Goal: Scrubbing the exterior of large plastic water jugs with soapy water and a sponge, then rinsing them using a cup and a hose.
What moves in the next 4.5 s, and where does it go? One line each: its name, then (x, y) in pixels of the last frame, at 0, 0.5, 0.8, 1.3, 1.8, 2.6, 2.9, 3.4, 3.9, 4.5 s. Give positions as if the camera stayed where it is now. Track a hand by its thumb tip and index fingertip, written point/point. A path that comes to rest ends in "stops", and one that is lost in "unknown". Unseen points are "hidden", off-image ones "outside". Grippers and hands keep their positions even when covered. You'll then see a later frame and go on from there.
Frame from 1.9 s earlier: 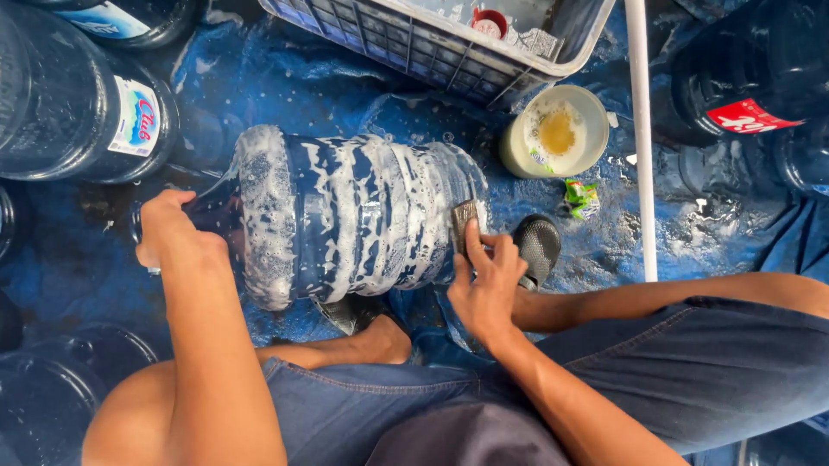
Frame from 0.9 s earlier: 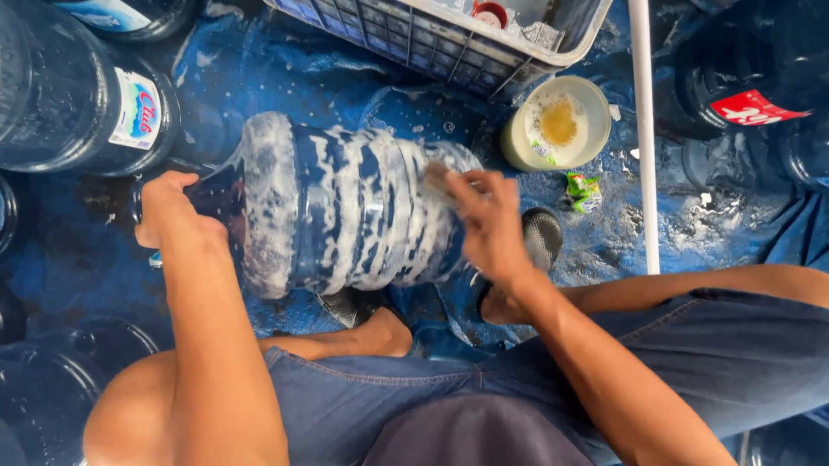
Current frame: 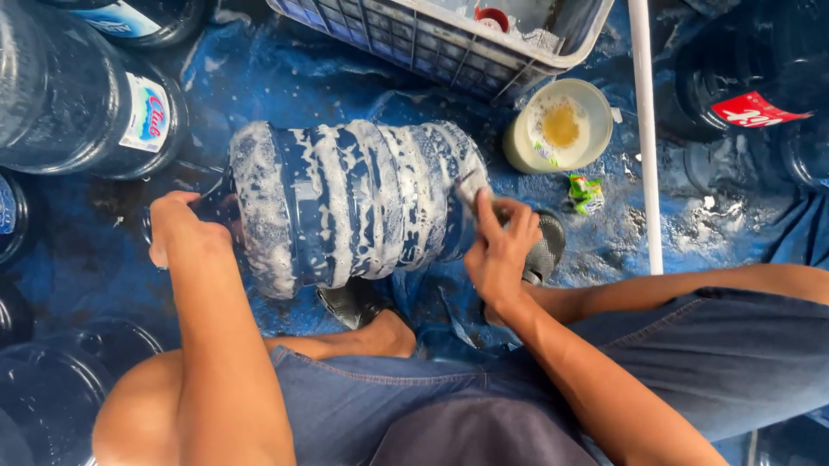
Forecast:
large soapy blue water jug: (337, 203) (337, 202) (338, 204) (338, 206) (339, 201) (345, 204) (342, 209) (340, 209) (338, 179) (337, 201)
small brown scrubbing sponge: (470, 192) (461, 189) (432, 124) (446, 135) (465, 155) (438, 135) (446, 226) (440, 216) (470, 156) (464, 232)
left hand: (187, 201)/(178, 220) (188, 199)/(181, 215) (183, 184)/(179, 201) (185, 188)/(176, 214) (185, 186)/(179, 200) (190, 171)/(178, 195) (187, 180)/(172, 210) (188, 175)/(173, 202) (164, 133)/(165, 178) (168, 184)/(168, 176)
right hand: (485, 231)/(479, 188) (452, 218)/(462, 188) (442, 131)/(439, 130) (453, 166)/(452, 136) (465, 194)/(465, 144) (459, 148)/(443, 135) (466, 262)/(448, 226) (476, 248)/(446, 210) (495, 196)/(476, 154) (446, 264)/(466, 227)

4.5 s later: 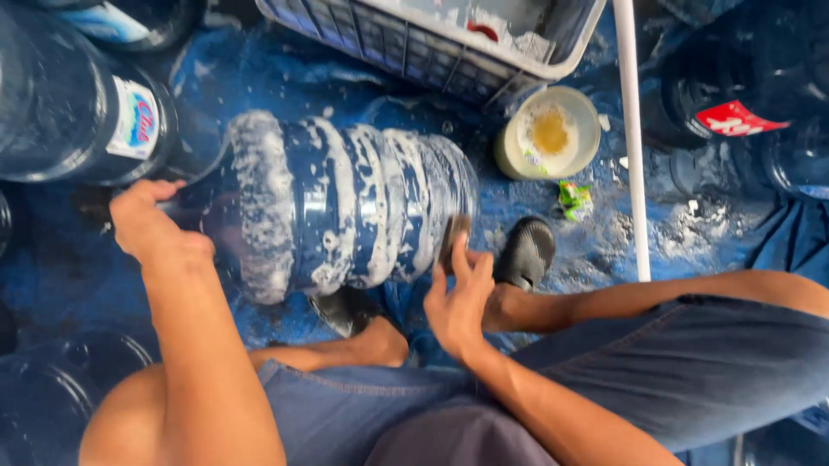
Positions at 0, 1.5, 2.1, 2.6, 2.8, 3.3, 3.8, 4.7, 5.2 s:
small brown scrubbing sponge: (456, 238) (436, 192) (456, 174) (450, 167) (450, 180) (434, 214) (476, 193) (460, 213) (450, 159)
left hand: (155, 192)/(156, 183) (160, 171)/(150, 162) (170, 172)/(158, 169) (176, 177)/(160, 164) (173, 175)/(175, 165) (166, 184)/(161, 186) (167, 190)/(166, 196) stops
right hand: (439, 270)/(458, 233) (464, 226)/(440, 190) (480, 209)/(460, 171) (472, 202)/(455, 166) (470, 224)/(451, 182) (468, 250)/(438, 212) (490, 234)/(482, 191) (441, 244)/(456, 213) (449, 195)/(448, 156)

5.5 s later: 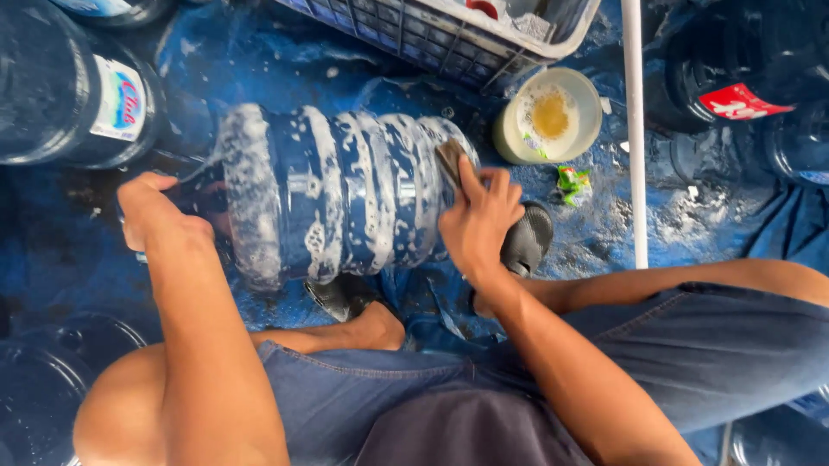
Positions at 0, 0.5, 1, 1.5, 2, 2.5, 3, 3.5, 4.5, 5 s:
large soapy blue water jug: (324, 194) (337, 173) (321, 166) (320, 164) (321, 171) (315, 160) (322, 168) (322, 178) (324, 186) (328, 185)
small brown scrubbing sponge: (452, 160) (478, 193) (451, 186) (412, 287) (402, 283) (454, 128) (445, 94) (465, 129) (455, 143) (444, 142)
left hand: (157, 182)/(158, 187) (182, 166)/(163, 145) (138, 175)/(140, 164) (143, 185)/(142, 174) (147, 191)/(146, 184) (160, 153)/(132, 150) (166, 160)/(135, 156) (165, 166)/(141, 154) (170, 163)/(141, 167) (173, 161)/(153, 179)
right hand: (464, 196)/(459, 157) (465, 229)/(480, 194) (441, 221)/(452, 183) (463, 234)/(463, 226) (417, 304)/(412, 282) (462, 155)/(469, 115) (467, 118)/(451, 84) (490, 166)/(465, 125) (482, 178)/(462, 139) (453, 175)/(451, 139)

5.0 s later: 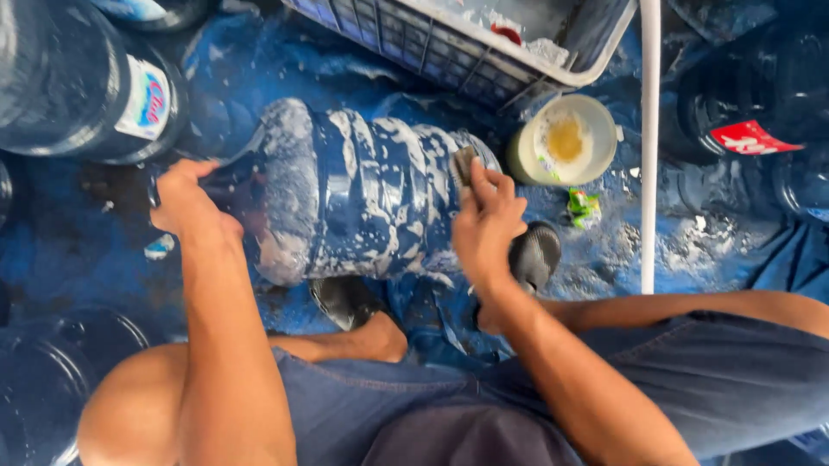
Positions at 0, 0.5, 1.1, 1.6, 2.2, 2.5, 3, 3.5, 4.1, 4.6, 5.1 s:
large soapy blue water jug: (345, 198) (345, 208) (344, 208) (353, 198) (498, 199) (499, 200) (407, 187) (401, 187) (398, 179) (399, 193) (406, 204)
small brown scrubbing sponge: (465, 166) (436, 147) (438, 153) (544, 227) (682, 121) (678, 163) (575, 140) (569, 150) (556, 199) (484, 258) (518, 249)
left hand: (198, 167)/(176, 183) (213, 155)/(178, 174) (217, 158)/(181, 163) (181, 195)/(183, 188) (374, 244)/(395, 241) (344, 201)/(361, 222) (459, 204)/(437, 114) (456, 201)/(441, 113) (450, 169)/(435, 94) (453, 202)/(452, 124) (459, 218)/(474, 156)
right hand: (469, 197)/(469, 162) (464, 173)/(436, 137) (453, 180)/(441, 146) (548, 246)/(553, 213) (682, 142)/(665, 105) (612, 180)/(666, 118) (578, 159)/(572, 150) (567, 157)/(566, 147) (543, 236)/(546, 195) (487, 286)/(474, 256) (499, 316)/(510, 235)

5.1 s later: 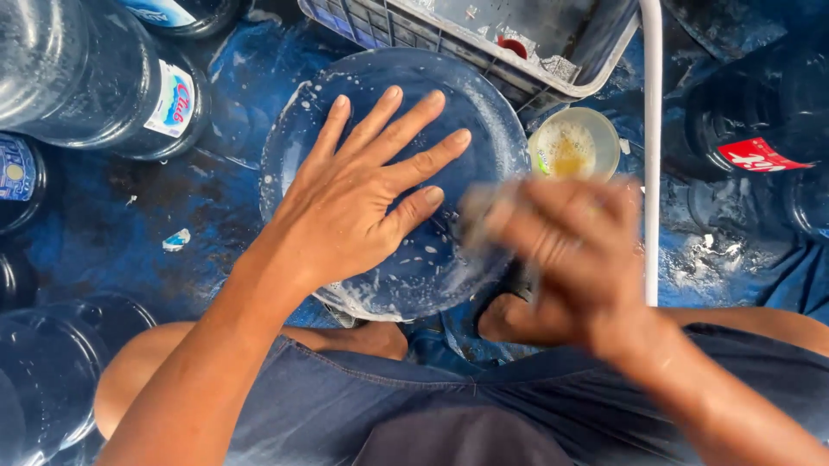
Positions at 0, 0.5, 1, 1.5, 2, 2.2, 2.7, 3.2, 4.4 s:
large soapy blue water jug: (394, 184) (410, 196) (406, 193) (386, 180) (393, 186) (398, 179) (404, 189) (375, 188) (403, 205)
small brown scrubbing sponge: (478, 216) (448, 253) (538, 174) (461, 277) (533, 230) (435, 298) (499, 157) (469, 286) (504, 181)
left hand: (444, 200)/(463, 139) (440, 189)/(453, 118) (431, 189)/(453, 127) (421, 183)/(444, 125) (425, 195)/(455, 154) (428, 200)/(470, 156) (437, 201)/(468, 146) (405, 180)/(422, 113) (443, 207)/(467, 151)
right hand: (479, 297)/(492, 216) (473, 317)/(455, 249) (554, 227)/(545, 180) (471, 310)/(469, 286) (521, 263)/(533, 233) (469, 329)/(441, 300) (543, 202)/(497, 150) (476, 303)/(473, 290) (537, 268)/(510, 179)

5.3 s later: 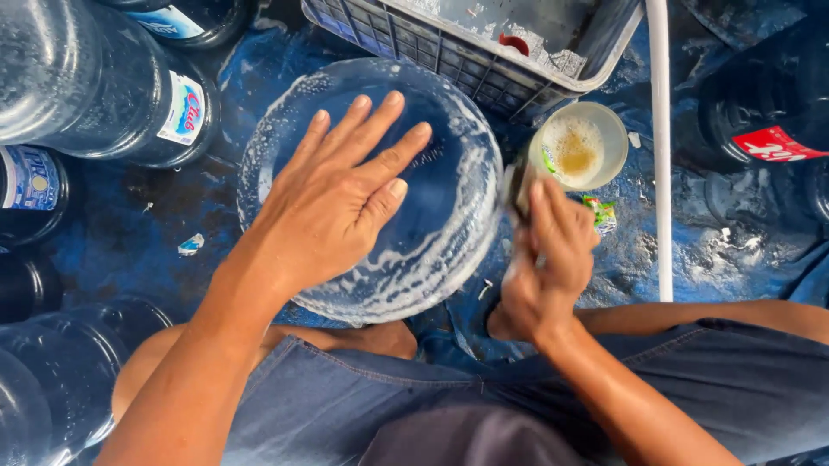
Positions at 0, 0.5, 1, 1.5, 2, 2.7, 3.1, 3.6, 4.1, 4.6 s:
large soapy blue water jug: (370, 190) (371, 180) (391, 199) (393, 211) (378, 204) (371, 196) (369, 180) (371, 174) (365, 187) (381, 185)
small brown scrubbing sponge: (523, 188) (457, 294) (503, 151) (464, 308) (527, 215) (503, 214) (434, 272) (440, 289) (492, 210) (477, 220)
left hand: (400, 183)/(424, 134) (409, 187)/(439, 145) (423, 207)/(448, 141) (428, 218)/(458, 168) (419, 212)/(441, 164) (421, 218)/(448, 178) (424, 191)/(438, 151) (425, 167)/(427, 126) (422, 209)/(436, 176) (429, 233)/(450, 215)
right hand: (520, 230)/(531, 186) (472, 305)/(455, 297) (556, 208)/(508, 146) (491, 344)/(462, 310) (521, 247)/(537, 213) (510, 248)/(517, 218) (439, 310)/(440, 282) (450, 285)/(450, 301) (494, 247)/(504, 207) (493, 262)/(475, 208)

